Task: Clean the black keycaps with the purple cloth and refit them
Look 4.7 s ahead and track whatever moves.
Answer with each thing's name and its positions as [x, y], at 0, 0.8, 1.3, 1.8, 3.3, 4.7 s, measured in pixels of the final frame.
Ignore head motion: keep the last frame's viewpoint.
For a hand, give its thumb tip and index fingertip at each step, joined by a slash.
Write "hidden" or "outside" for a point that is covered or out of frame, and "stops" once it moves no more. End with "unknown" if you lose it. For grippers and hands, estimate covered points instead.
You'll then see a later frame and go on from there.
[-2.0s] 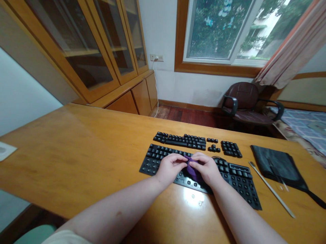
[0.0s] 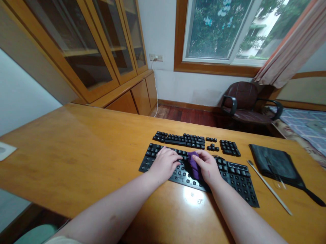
left hand: [180, 163]/[182, 159] [178, 163]/[182, 161] [181, 167]/[183, 164] [189, 181]/[188, 160] [186, 131]/[187, 130] [190, 160]/[191, 152]

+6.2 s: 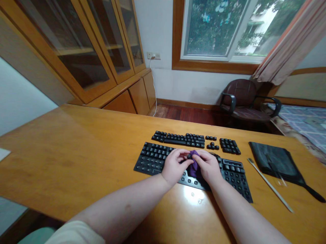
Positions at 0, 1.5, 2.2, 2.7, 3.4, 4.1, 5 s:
black keycap: [190, 157] [190, 157] [190, 153] [190, 155] [190, 156] [184, 151] [175, 154]
left hand: [192, 161]/[190, 154] [193, 163]/[189, 152] [189, 157]/[187, 151] [190, 158]/[189, 153] [190, 159]/[190, 152] [184, 153]/[186, 146] [175, 159]/[177, 152]

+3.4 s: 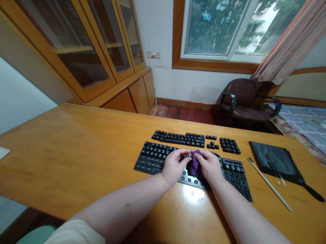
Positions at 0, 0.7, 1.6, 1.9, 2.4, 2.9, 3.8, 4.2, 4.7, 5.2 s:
black keycap: [191, 155] [184, 150] [175, 154] [174, 157] [174, 159] [174, 159] hidden hidden hidden hidden
left hand: [190, 158]/[191, 152] [184, 153]/[187, 146] [175, 158]/[177, 152] [177, 160]/[178, 156] [177, 163]/[177, 159] [177, 162]/[177, 159] [173, 156]/[176, 155] [171, 171]/[180, 158] [170, 157]/[175, 151] [176, 159]/[178, 153]

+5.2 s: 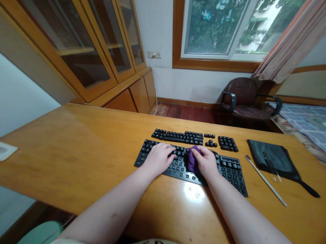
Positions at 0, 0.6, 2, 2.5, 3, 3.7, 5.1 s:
black keycap: hidden hidden [190, 142] [187, 149] [188, 152] stops
left hand: [174, 156]/[176, 150] [184, 128]/[184, 128] [188, 144]/[190, 141] [186, 152]/[187, 145] [189, 154]/[188, 150] [191, 156]/[188, 150] [188, 153]/[188, 148]
right hand: [191, 149]/[189, 150] [191, 150]/[188, 151] [198, 146]/[193, 142] [191, 150]/[189, 146] [191, 152]/[190, 152] stops

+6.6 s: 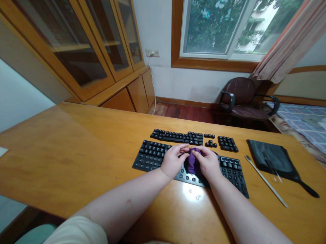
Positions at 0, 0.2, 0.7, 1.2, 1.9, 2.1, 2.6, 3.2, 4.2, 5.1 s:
black keycap: [190, 151] [191, 151] [189, 151] [187, 149] [187, 150] [187, 149] [187, 150] [186, 150] [181, 158] [181, 160]
left hand: [188, 155]/[188, 145] [188, 154]/[189, 146] [190, 154]/[189, 147] [187, 153]/[188, 145] [188, 153]/[189, 146] [187, 154]/[188, 145] [188, 152]/[189, 148] [188, 153]/[187, 146] [182, 163]/[181, 157] [181, 165]/[181, 159]

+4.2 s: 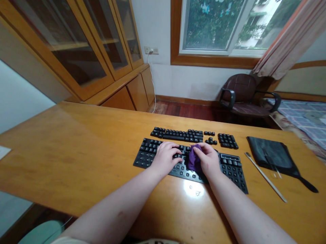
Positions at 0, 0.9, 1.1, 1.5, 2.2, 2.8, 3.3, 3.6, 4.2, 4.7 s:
black keycap: hidden hidden hidden hidden hidden hidden [190, 130] [191, 129] [189, 121] [185, 145]
left hand: [182, 160]/[181, 154] [181, 162]/[182, 156] [180, 173]/[182, 158] [181, 172]/[181, 158] [174, 138]/[175, 139] [191, 130]/[190, 129] [189, 127]/[191, 127] [189, 129]/[192, 128] [189, 123]/[190, 120] [184, 148]/[186, 141]
right hand: [194, 148]/[195, 147] [194, 148]/[195, 147] [194, 148]/[195, 147] [194, 148]/[194, 147] [194, 148]/[194, 148] [194, 148]/[194, 148] [194, 148]/[195, 147] [194, 148]/[194, 147] [194, 149]/[194, 148] [197, 145]/[192, 141]

